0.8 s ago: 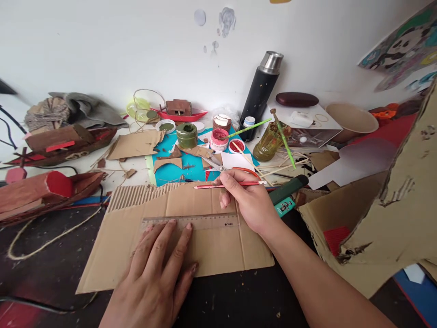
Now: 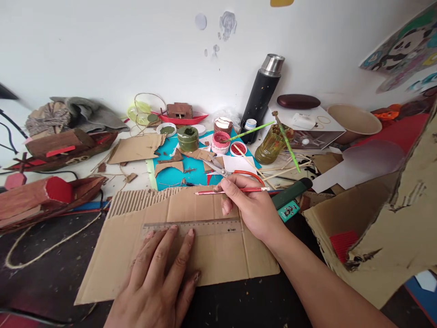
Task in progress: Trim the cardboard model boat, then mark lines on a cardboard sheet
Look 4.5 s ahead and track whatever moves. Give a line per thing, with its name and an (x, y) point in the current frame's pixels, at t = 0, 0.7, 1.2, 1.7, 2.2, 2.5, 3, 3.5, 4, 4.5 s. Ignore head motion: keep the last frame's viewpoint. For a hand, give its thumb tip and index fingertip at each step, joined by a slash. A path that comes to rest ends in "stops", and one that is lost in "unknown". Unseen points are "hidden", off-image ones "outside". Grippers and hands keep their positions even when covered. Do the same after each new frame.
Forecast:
red pencil: (231, 191) (232, 192) (231, 193) (216, 212) (203, 222) (200, 223) (199, 225) (207, 217) (202, 222) (199, 223)
right hand: (220, 178)/(216, 194) (220, 179)/(217, 195) (217, 180)/(217, 199) (198, 202)/(198, 222) (183, 218)/(193, 238) (183, 219)/(193, 240) (181, 222)/(194, 242) (188, 210)/(189, 225) (181, 218)/(184, 233) (180, 219)/(184, 235)

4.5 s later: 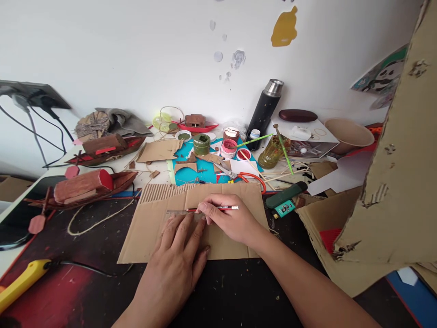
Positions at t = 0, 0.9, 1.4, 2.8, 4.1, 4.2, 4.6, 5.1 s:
red pencil: (212, 209) (222, 208) (234, 201) (238, 197) (251, 183) stops
right hand: (198, 203)/(199, 217) (207, 203)/(209, 217) (218, 191)/(219, 210) (224, 186)/(226, 204) (243, 168)/(236, 184) (243, 168)/(236, 183) (242, 167)/(235, 183) (239, 166)/(236, 184)

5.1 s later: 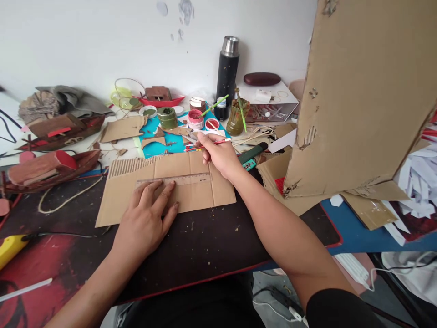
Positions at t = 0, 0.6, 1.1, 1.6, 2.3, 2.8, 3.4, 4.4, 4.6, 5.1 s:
red pencil: (209, 145) (207, 146) (208, 147) (207, 147) (207, 148) (207, 148) (200, 152) (200, 158) (201, 159) (212, 162)
left hand: (177, 203)/(173, 181) (168, 199)/(173, 182) (160, 187)/(163, 186) (160, 192)/(158, 187) (155, 183)/(160, 185) (177, 206)/(176, 181) stops
right hand: (195, 129)/(196, 147) (193, 131)/(195, 149) (192, 131)/(194, 150) (192, 133)/(194, 151) (191, 133)/(194, 151) (191, 135)/(194, 152) (186, 135)/(195, 159) (184, 143)/(191, 164) (186, 144)/(192, 166) (196, 148)/(201, 168)

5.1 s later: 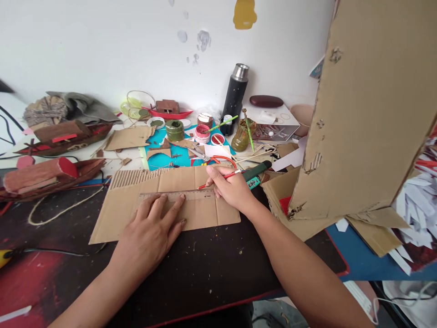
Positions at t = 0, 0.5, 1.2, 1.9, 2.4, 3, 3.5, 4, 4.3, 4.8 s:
red pencil: (220, 179) (224, 179) (224, 178) (226, 178) (226, 178) (227, 178) (228, 173) (222, 167) (212, 157) (216, 159)
left hand: (181, 220)/(182, 195) (181, 220)/(182, 195) (181, 220)/(182, 195) (181, 220)/(181, 195) (181, 220)/(181, 195) (181, 219)/(181, 195) (187, 228)/(182, 194) (188, 223)/(181, 192) (188, 223)/(181, 192) (184, 226)/(184, 204)
right hand: (206, 166)/(208, 184) (211, 165)/(213, 184) (213, 162)/(213, 183) (214, 161)/(215, 183) (213, 161)/(215, 183) (214, 161)/(216, 182) (226, 152)/(222, 171) (218, 149)/(217, 166) (203, 139)/(203, 159) (212, 142)/(209, 160)

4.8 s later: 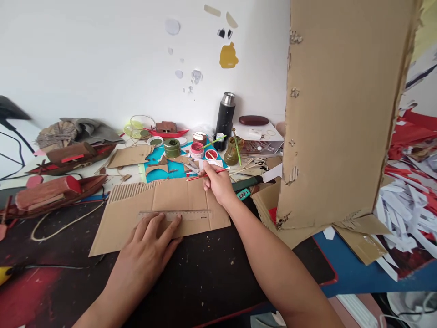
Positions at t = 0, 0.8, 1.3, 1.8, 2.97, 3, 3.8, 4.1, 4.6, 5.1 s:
clear plastic ruler: (175, 216) (169, 241) (179, 264) (180, 260) (191, 230) stops
left hand: (178, 238)/(179, 216) (156, 255)/(171, 232) (164, 276)/(184, 256) (164, 265)/(184, 248) (188, 237)/(196, 215) stops
right hand: (204, 159)/(202, 175) (197, 163)/(198, 177) stops

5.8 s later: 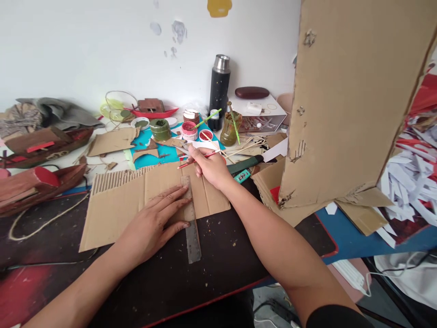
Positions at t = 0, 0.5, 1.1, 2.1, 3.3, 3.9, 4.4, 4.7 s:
red pencil: (199, 159) (202, 159) (220, 191) (215, 193) (210, 199) (213, 245) (228, 242) (224, 191)
right hand: (186, 144)/(189, 162) (190, 144)/(191, 162) (213, 178)/(209, 192) (207, 185)/(200, 192) (199, 192)/(196, 201) (197, 240)/(206, 251) (214, 233)/(210, 244) (216, 175)/(208, 188)

